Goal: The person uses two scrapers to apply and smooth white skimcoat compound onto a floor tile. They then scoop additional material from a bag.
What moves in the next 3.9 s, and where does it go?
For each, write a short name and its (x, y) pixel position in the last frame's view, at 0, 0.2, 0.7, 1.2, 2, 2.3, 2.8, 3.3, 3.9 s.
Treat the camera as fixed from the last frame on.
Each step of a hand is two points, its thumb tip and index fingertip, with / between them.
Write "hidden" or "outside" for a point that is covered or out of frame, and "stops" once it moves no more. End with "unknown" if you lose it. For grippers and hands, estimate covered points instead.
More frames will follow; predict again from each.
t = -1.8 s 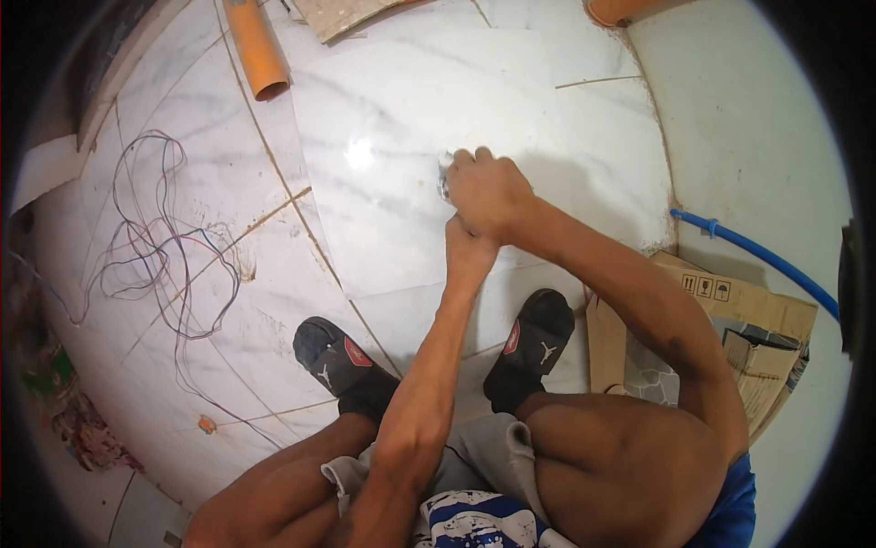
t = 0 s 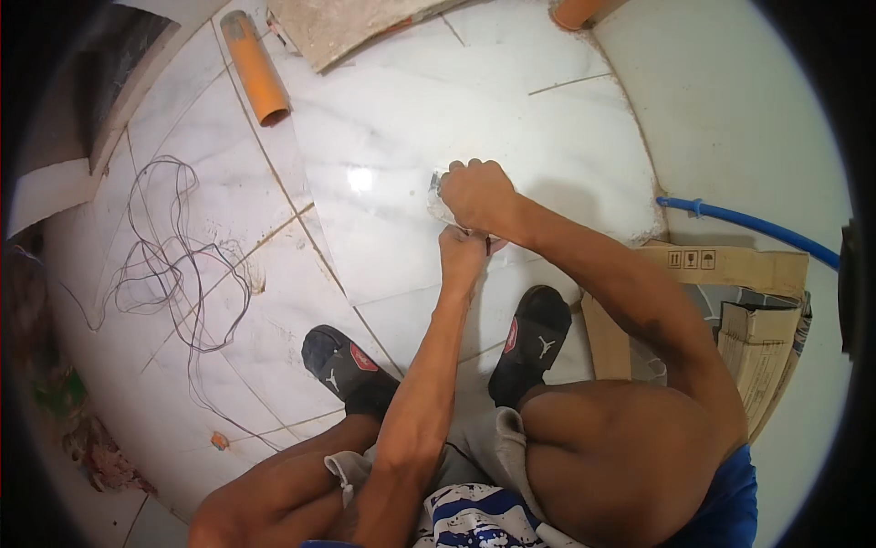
white plaster-coated scraper: (443, 203) (473, 194) (481, 161) (476, 161) (470, 190) (470, 192) (459, 184) (452, 209) (453, 206)
dark metal scraper: (472, 189) (509, 203) (534, 196) (522, 204) (522, 202) (525, 198) (531, 196) (519, 228) (526, 213)
left hand: (487, 217)/(490, 221) (499, 209)/(502, 207) (442, 183)/(460, 136) (436, 161)/(386, 125) (464, 182)/(445, 173) (463, 180)/(446, 176) (455, 184)/(453, 171) (452, 209)/(445, 201) (455, 208)/(451, 201)
right hand: (468, 199)/(466, 189) (499, 175)/(497, 165) (549, 152)/(529, 159) (527, 174)/(511, 164) (508, 184)/(514, 185) (511, 179)/(512, 179) (534, 169)/(524, 175) (506, 234)/(500, 213) (507, 211)/(505, 203)

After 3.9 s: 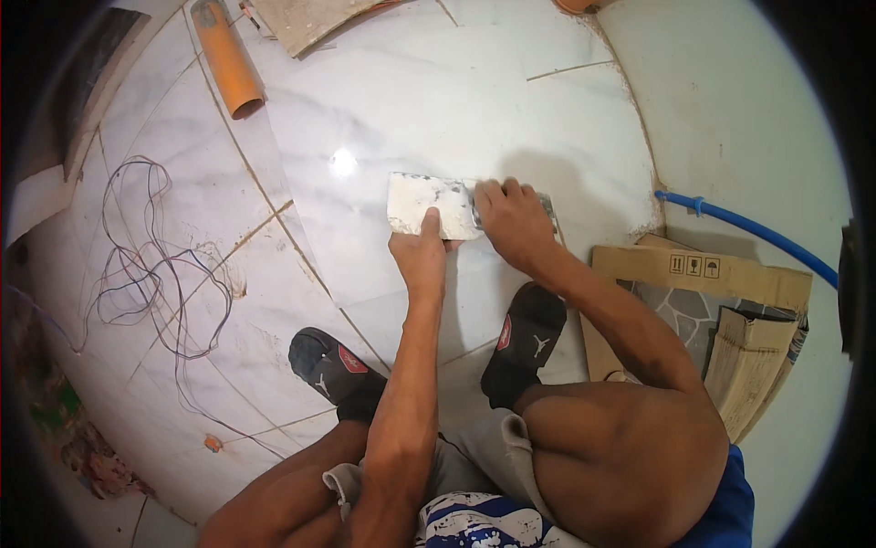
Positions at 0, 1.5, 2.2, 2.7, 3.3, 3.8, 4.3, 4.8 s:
white plaster-coated scraper: (435, 205) (439, 208) (447, 215) (438, 210) (434, 204) (433, 210) (241, 44) (281, 219)
dark metal scraper: (513, 211) (503, 257) (494, 243) (474, 239) (462, 227) (460, 263) (458, 295) (477, 292)
left hand: (438, 209)/(433, 200) (429, 209)/(429, 205) (443, 220)/(443, 211) (446, 224)/(446, 215) (457, 227)/(456, 223) (457, 225)/(455, 218) (225, 30)/(226, 26) (258, 228)/(260, 207)
right hand: (493, 209)/(491, 201) (483, 257)/(472, 228) (490, 252)/(485, 231) (467, 244)/(457, 219) (462, 237)/(451, 208) (458, 189)/(451, 173) (447, 317)/(437, 292) (465, 293)/(461, 273)

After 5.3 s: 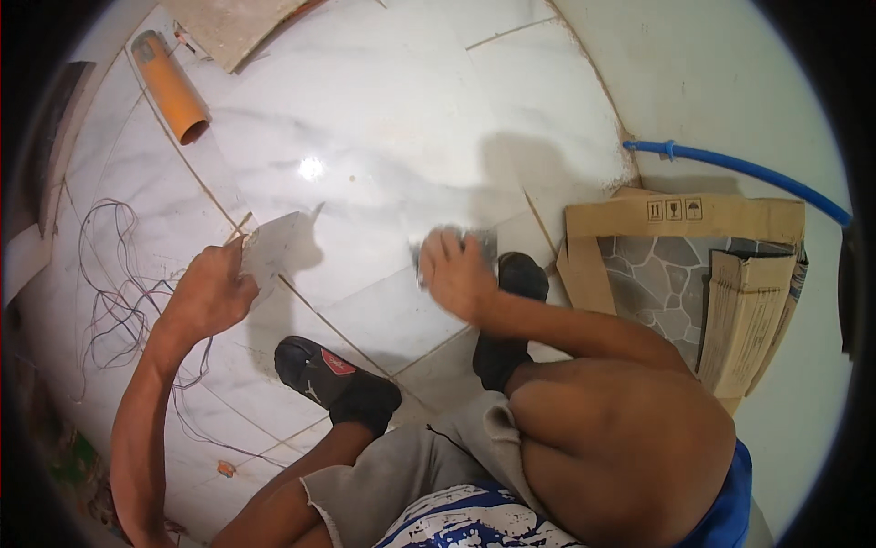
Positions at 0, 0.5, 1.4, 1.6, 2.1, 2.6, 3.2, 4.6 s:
white plaster-coated scraper: (271, 249) (278, 266) (272, 276) (288, 266) (291, 264) (294, 271) (278, 293) (289, 288)
dark metal scraper: (454, 256) (479, 228) (488, 165) (490, 174) (497, 163) (526, 224) (517, 221) (441, 259)
left hand: (245, 276)/(243, 256) (256, 290)/(261, 263) (251, 301)/(252, 277) (259, 291)/(262, 266) (262, 290)/(267, 262) (271, 294)/(272, 270) (262, 309)/(264, 286) (268, 313)/(267, 290)
right hand: (440, 264)/(433, 239) (462, 242)/(458, 214) (475, 185)/(459, 165) (480, 197)/(462, 178) (489, 178)/(469, 160) (535, 206)/(534, 208) (526, 198)/(527, 214) (437, 284)/(423, 262)

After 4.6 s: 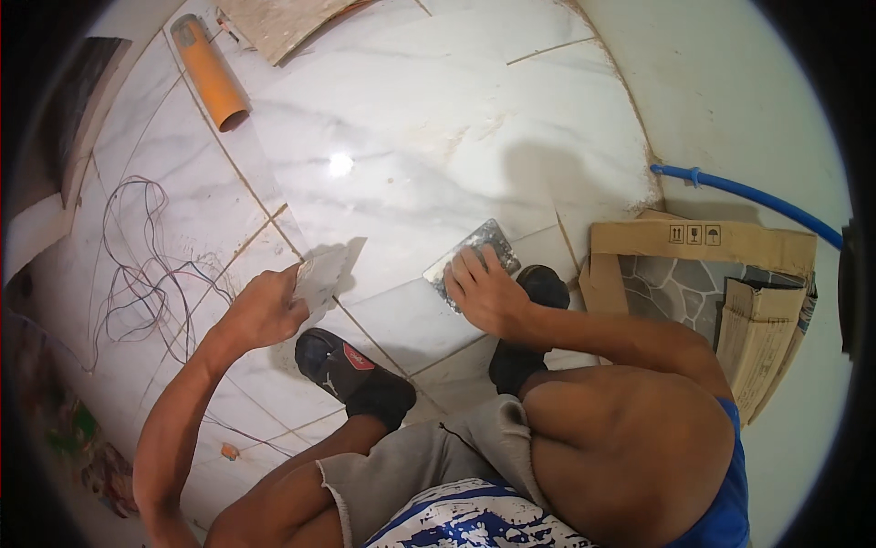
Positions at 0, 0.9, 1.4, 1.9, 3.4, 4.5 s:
white plaster-coated scraper: (322, 279) (290, 271) (280, 259) (283, 258) (255, 248) (252, 248)
dark metal scraper: (472, 266) (462, 271) (473, 274) (426, 266) (373, 289) (379, 298)
left hand: (298, 302)/(299, 279) (271, 290)/(265, 277) (265, 272)/(257, 268) (266, 273)/(263, 264) (239, 262)/(241, 239) (237, 257)/(237, 236)
right hand: (466, 290)/(455, 267) (460, 298)/(449, 279) (470, 299)/(459, 282) (427, 298)/(416, 284) (368, 316)/(359, 300) (354, 305)/(351, 287)

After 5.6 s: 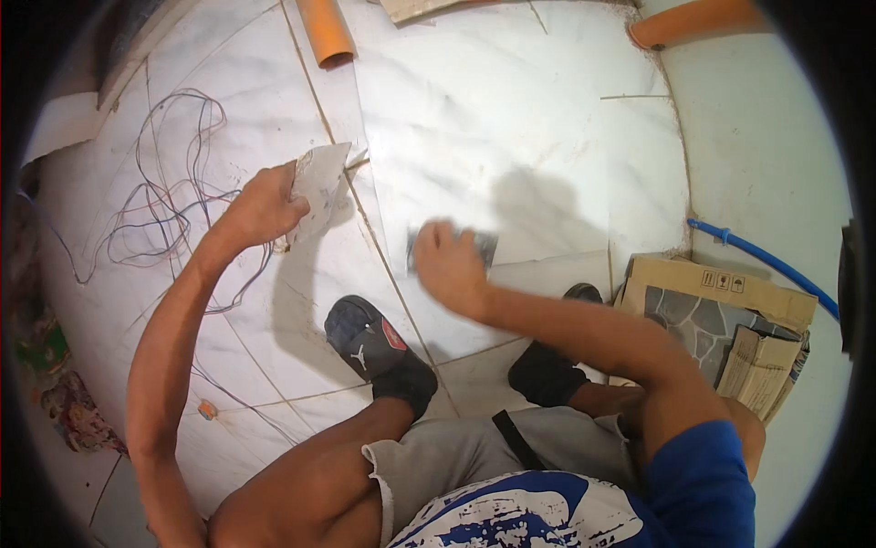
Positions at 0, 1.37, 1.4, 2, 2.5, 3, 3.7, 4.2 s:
white plaster-coated scraper: (316, 189) (313, 192) (315, 191) (300, 188) (294, 191) (295, 193) (294, 191) (293, 198)
dark metal scraper: (452, 253) (484, 203) (491, 190) (402, 210) (403, 209) (396, 232) (408, 178) (393, 175)
left hand: (299, 198)/(303, 175) (299, 201)/(303, 179) (299, 201)/(304, 179) (287, 197)/(292, 174) (280, 197)/(282, 176) (279, 197)/(285, 173) (278, 198)/(283, 176) (278, 207)/(285, 181)
right hand: (430, 250)/(434, 234) (468, 206)/(468, 190) (474, 187)/(476, 173) (378, 212)/(376, 186) (378, 209)/(380, 190) (372, 231)/(371, 215) (380, 180)/(386, 163) (367, 174)/(373, 155)

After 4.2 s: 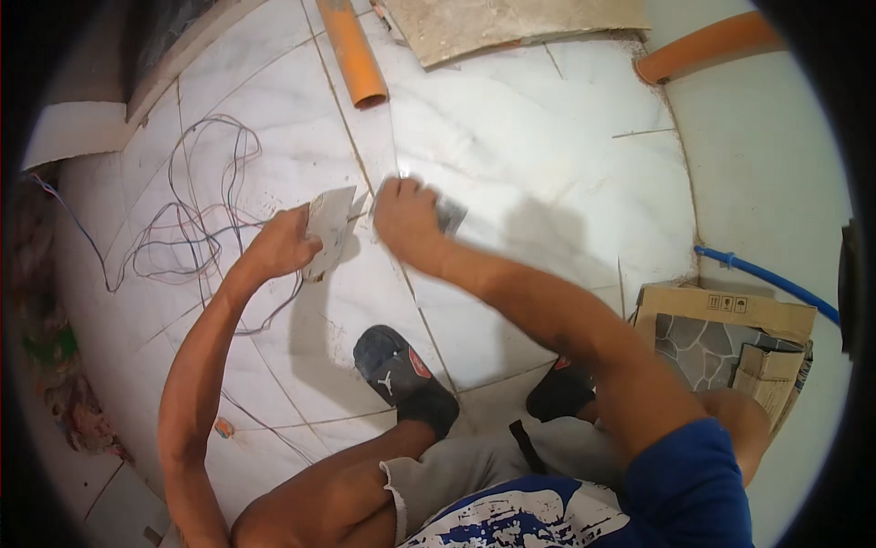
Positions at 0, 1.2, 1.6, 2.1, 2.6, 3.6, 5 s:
white plaster-coated scraper: (327, 230) (396, 252) (443, 286) (453, 287) (440, 287) (447, 292) (449, 295)
dark metal scraper: (422, 211) (651, 157) (616, 239) (626, 216) (621, 223) (598, 191) (612, 181)
left hand: (313, 237)/(319, 213) (381, 253)/(382, 241) (435, 280)/(435, 264) (444, 282)/(445, 268) (432, 282)/(436, 267) (436, 286)/(444, 266) (436, 289)/(448, 266)
right hand: (397, 210)/(402, 191) (651, 134)/(646, 130) (629, 225)/(626, 226) (637, 203)/(638, 208) (629, 200)/(621, 204) (612, 173)/(614, 171) (622, 162)/(623, 165)

